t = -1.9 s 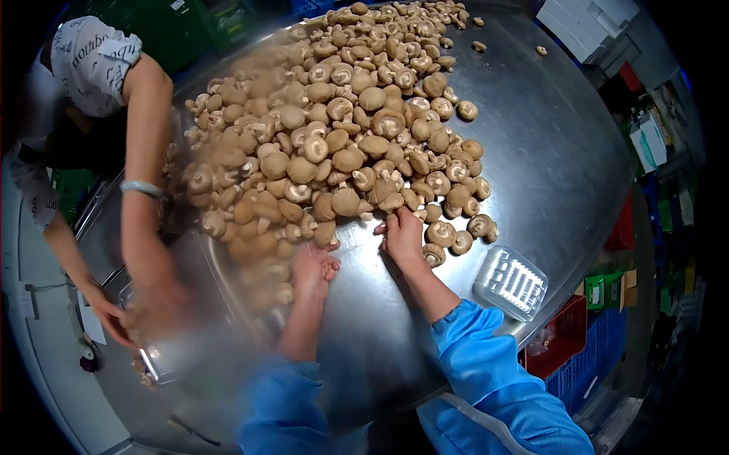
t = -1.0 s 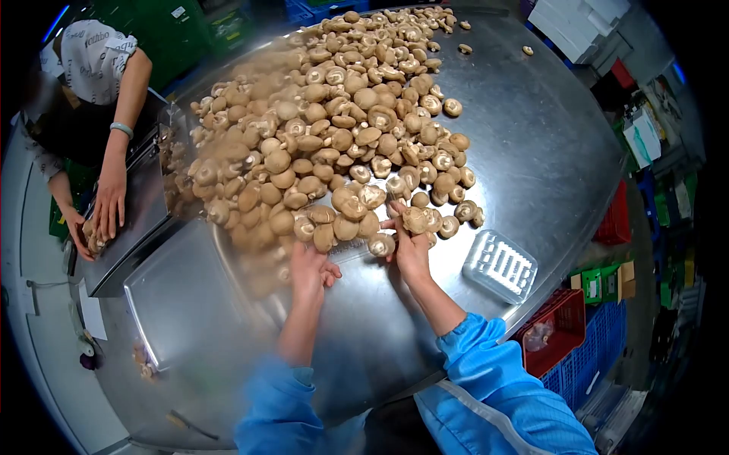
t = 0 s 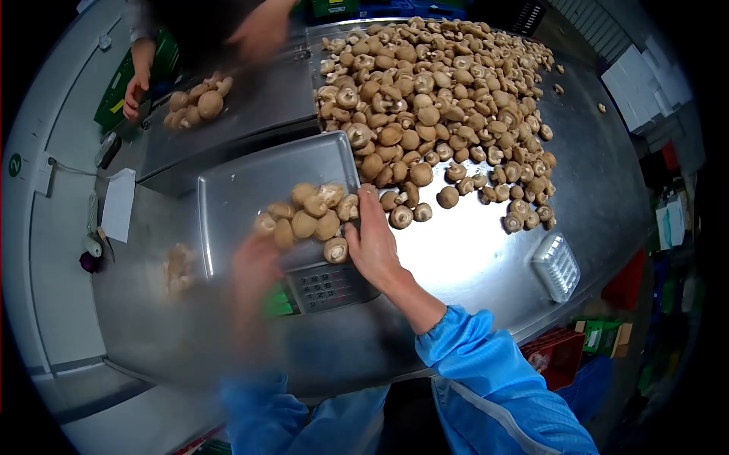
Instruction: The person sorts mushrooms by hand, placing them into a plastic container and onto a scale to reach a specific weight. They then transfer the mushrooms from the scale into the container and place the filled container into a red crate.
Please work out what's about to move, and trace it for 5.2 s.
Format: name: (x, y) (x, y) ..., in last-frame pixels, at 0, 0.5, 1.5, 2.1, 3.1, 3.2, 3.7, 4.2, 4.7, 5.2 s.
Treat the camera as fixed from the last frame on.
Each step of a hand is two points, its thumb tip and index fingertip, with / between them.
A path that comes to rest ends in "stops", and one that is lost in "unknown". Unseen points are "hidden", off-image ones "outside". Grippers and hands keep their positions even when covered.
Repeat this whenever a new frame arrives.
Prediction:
brown mushroom: (448, 197) (448, 197) (448, 197) (448, 197) (434, 204) (372, 246) (301, 236) (303, 239) hidden hidden
brown mushroom: (423, 212) (423, 212) (423, 212) (423, 212) (423, 212) (423, 212) (423, 212) (422, 214) (319, 228) (296, 222)
left hand: (274, 250)/(271, 236) (241, 281)/(235, 269) (296, 217)/(290, 190) (297, 222)/(286, 186) (279, 251)/(260, 210) (284, 248)/(265, 209) (288, 246)/(263, 207) (255, 256)/(216, 206) (312, 252)/(274, 195) (304, 246)/(267, 193)
right hand: (350, 225)/(363, 191) (349, 258)/(354, 229) (352, 246)/(356, 213) (359, 222)/(369, 180) (422, 218)/(434, 192) (364, 259)/(372, 233) (316, 264)/(305, 244) (430, 216)/(433, 207) (336, 240)/(333, 220) (364, 223)/(357, 209)

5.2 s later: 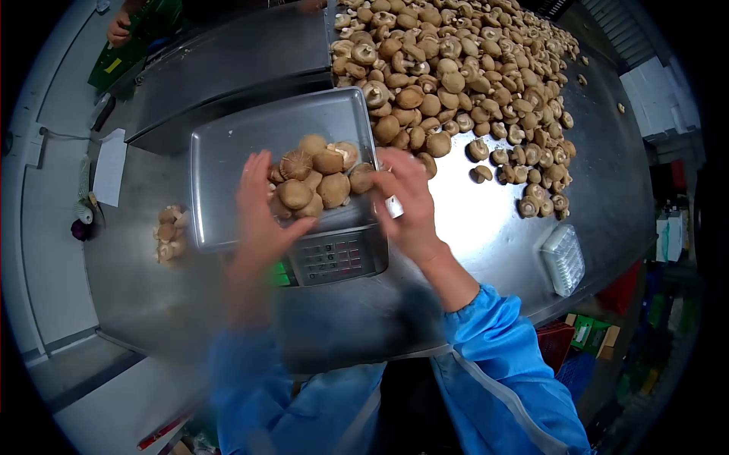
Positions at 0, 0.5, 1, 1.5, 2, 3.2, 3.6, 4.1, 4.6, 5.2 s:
clear plastic mushroom tray: hidden hidden hidden hidden hidden (590, 268) (588, 176) (548, 147) (518, 178) (502, 220)
left hand: (308, 215)/(268, 153) (224, 231)/(194, 194) (274, 278)/(250, 241) (452, 347)/(459, 330) (486, 348)/(494, 334) (498, 323)/(502, 309) (538, 241)/(535, 213) (547, 159)/(535, 133) (545, 186)/(538, 152) (480, 222)/(464, 196)
right hand: (380, 193)/(374, 177) (416, 191)/(427, 185) (451, 208)/(461, 197) (603, 260)/(611, 249) (558, 282)/(584, 253) (600, 266)/(602, 250) (598, 191)/(600, 179) (568, 152)/(563, 144) (545, 169)/(534, 158) (541, 211)/(529, 199)

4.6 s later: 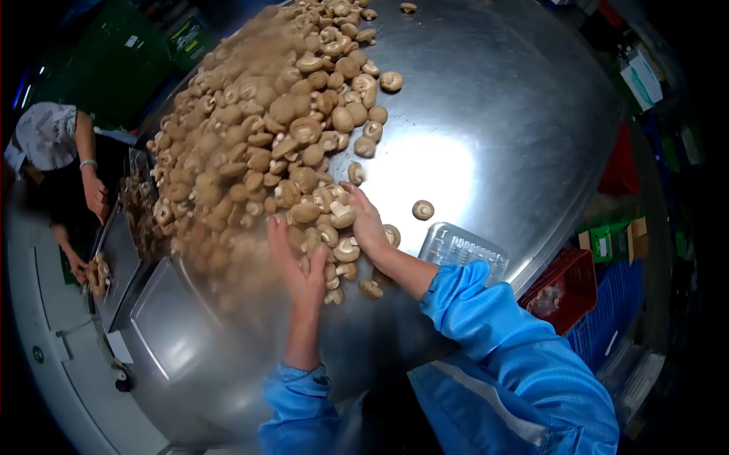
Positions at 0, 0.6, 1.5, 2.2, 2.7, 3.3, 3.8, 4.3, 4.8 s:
clear plastic mushroom tray: (327, 225) (324, 284) (177, 336) (172, 333) stops
stack of clear plastic trays: (464, 253) (464, 253) (464, 253) (464, 253) (464, 253) (464, 253) (464, 253) (451, 259) (453, 263)
brown mushroom: hidden hidden hidden hidden (147, 319) (248, 271) hidden hidden hidden
left hand: (318, 244)/(282, 218) (253, 330)/(245, 306) (140, 344)/(150, 332) (136, 353)/(138, 339) (149, 349)/(141, 333) (154, 391)/(147, 378) (191, 398)/(182, 387) (385, 376)/(384, 351) (335, 321)/(315, 297)
right hand: (350, 193)/(338, 186) (356, 255)/(345, 243) (195, 322)/(193, 315) (163, 338)/(142, 317) (154, 328)/(142, 312) (250, 283)/(252, 256) (438, 288)/(469, 253) (461, 296)/(478, 244) (462, 294)/(477, 255)

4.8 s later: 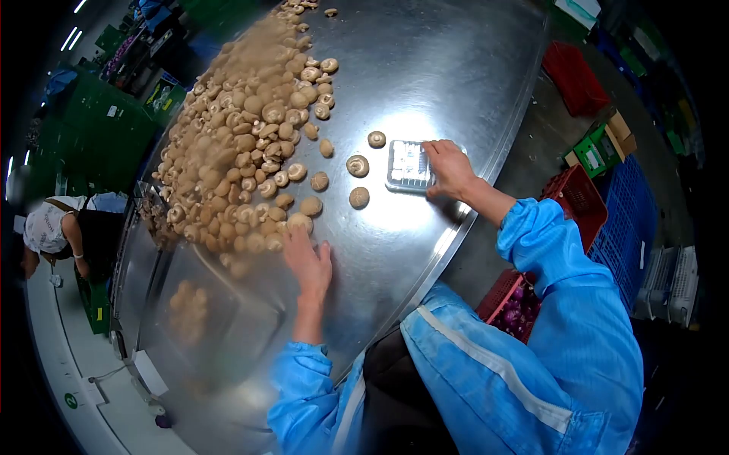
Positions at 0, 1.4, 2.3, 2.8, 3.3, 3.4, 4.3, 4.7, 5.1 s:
clear plastic mushroom tray: (412, 165) (300, 242) (237, 218) (211, 261) (180, 316) (183, 316) (177, 318) stops
brown mushroom: hidden hidden hidden hidden hidden hidden (236, 256) (193, 285) (199, 316)
large brown mushroom: hidden hidden hidden hidden hidden hidden (182, 348) (177, 339) (177, 330)
left hand: (327, 245)/(304, 223) (310, 274)/(311, 270) (243, 245)/(243, 242) (229, 291)/(215, 279) (183, 335)/(183, 324) (194, 342)/(188, 333) (174, 351)/(174, 339) (170, 342)/(166, 333) (192, 313)/(175, 301)
right hand: (432, 190)/(426, 147) (337, 219)/(331, 211) (271, 192)/(268, 199) (255, 219)/(249, 214) (216, 296)/(212, 284) (217, 292)/(211, 278) (240, 258)/(233, 249) (200, 284)/(192, 275) (215, 322)/(203, 318)

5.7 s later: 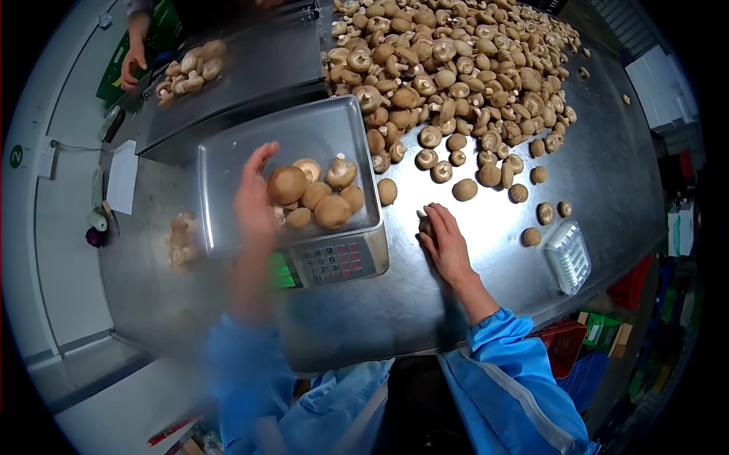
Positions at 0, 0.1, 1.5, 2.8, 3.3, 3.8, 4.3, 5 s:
clear plastic mushroom tray: hidden hidden hidden (576, 255) (580, 260) (522, 312) (507, 278) (526, 262)
left hand: (259, 172)/(266, 143) (253, 170)/(265, 144) (303, 192)/(289, 157) (492, 316)/(502, 302) (504, 327)/(514, 316) (496, 299)/(495, 298) (479, 272)/(480, 267) (491, 271)/(488, 259)
right hand: (422, 238)/(428, 209) (422, 234)/(431, 205) (333, 214)/(330, 170) (556, 271)/(580, 231) (556, 278)/(579, 248) (533, 297)/(529, 288) (537, 279)/(535, 272) (550, 281)/(568, 253)

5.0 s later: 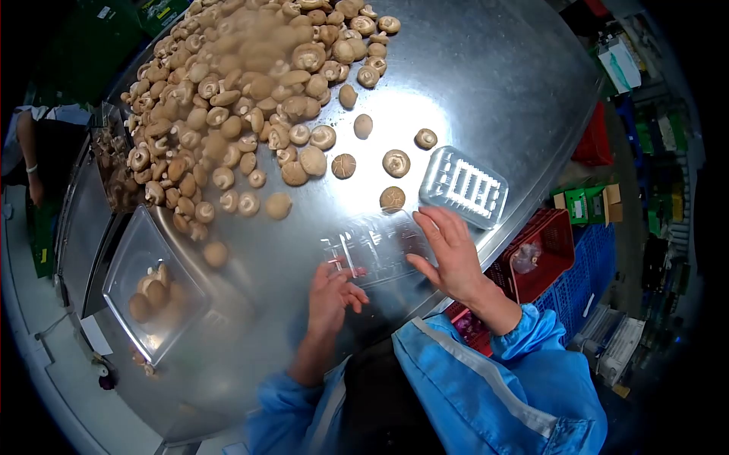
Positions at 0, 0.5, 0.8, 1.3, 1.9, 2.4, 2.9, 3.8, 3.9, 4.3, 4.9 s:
clear plastic mushroom tray: (376, 248) (361, 267) (363, 274) (375, 254) (343, 211) (336, 207) (273, 113) (198, 247) (176, 272) (149, 313) (149, 314)
left hand: (344, 274)/(342, 258) (310, 278)/(330, 268) (311, 280)/(329, 270) (345, 290)/(337, 258) (315, 250)/(311, 230) (322, 247)/(318, 229) (245, 137)/(250, 131) (189, 276)/(186, 262) (171, 296)/(170, 282) (153, 327)/(153, 317) (152, 336)/(148, 327)
right hand: (416, 257)/(420, 216) (379, 288)/(382, 281) (381, 299)/(388, 290) (419, 247)/(426, 218) (389, 198)/(389, 185) (386, 189)/(382, 184) (312, 87)/(311, 82) (255, 221)/(238, 196) (228, 249)/(211, 223) (178, 291)/(155, 267) (185, 297)/(154, 270)

